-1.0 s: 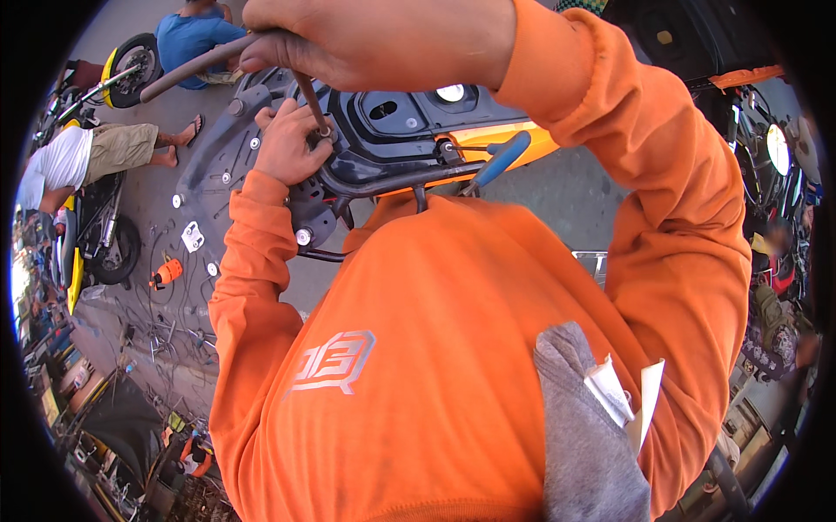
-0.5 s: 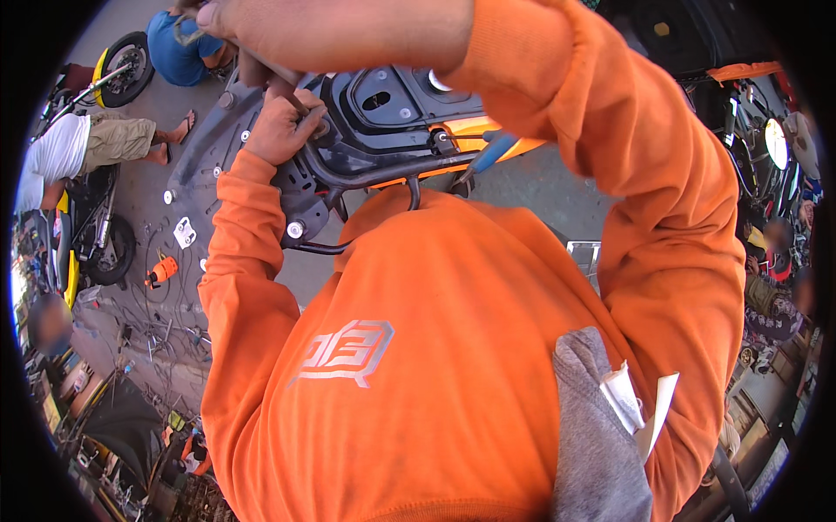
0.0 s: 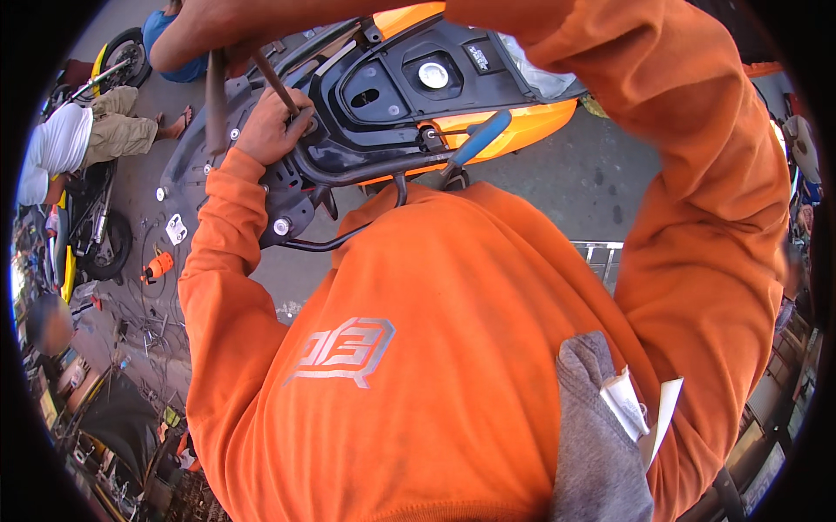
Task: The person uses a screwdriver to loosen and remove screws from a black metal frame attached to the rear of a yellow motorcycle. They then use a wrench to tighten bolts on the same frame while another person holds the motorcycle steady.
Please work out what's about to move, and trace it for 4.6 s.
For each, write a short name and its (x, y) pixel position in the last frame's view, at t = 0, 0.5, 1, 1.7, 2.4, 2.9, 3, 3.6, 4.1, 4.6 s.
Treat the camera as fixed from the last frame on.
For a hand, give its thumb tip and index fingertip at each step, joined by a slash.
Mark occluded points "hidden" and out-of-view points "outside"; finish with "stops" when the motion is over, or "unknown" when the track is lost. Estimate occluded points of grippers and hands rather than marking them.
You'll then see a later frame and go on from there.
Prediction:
rusty T-handle socket wrench: (265, 69) (254, 101) (275, 72) (262, 84) (255, 81) (281, 51) (288, 50) (299, 51) (272, 57) (282, 46)
left hand: (308, 112)/(307, 108) (306, 115)/(306, 113) (305, 114)/(312, 109) (307, 116)/(323, 99) (307, 119)/(313, 110) (320, 120)/(320, 113) (323, 115)/(321, 111) (313, 120)/(318, 109) stops
right hand: (311, 6)/outside outside outside outside (248, 11)/outside (244, 14)/outside (236, 1)/outside (231, 13)/outside outside (205, 20)/outside

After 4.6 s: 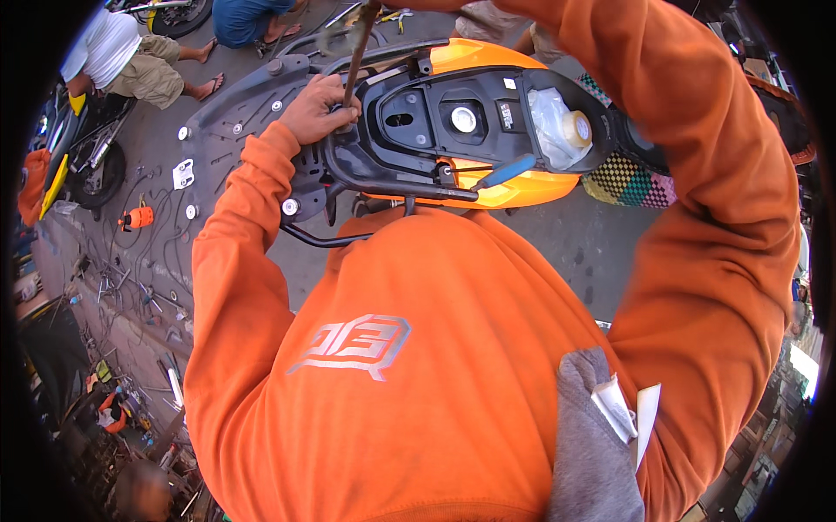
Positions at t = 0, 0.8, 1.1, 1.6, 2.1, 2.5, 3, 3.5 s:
rusty T-handle socket wrench: (361, 42) (340, 39) (350, 24) (347, 28) (356, 28) (350, 37) (361, 36) (355, 53)
left hand: (354, 115)/(354, 113) (365, 79)/(360, 85) (376, 53)/(367, 62) (373, 55)/(370, 52) (376, 59)/(365, 66) (375, 64)/(359, 67) (378, 70)/(361, 74) (375, 77)/(365, 76)
right hand: outside outside outside outside (314, 14)/outside (327, 9)/outside (341, 10)/(383, 13) (370, 16)/outside

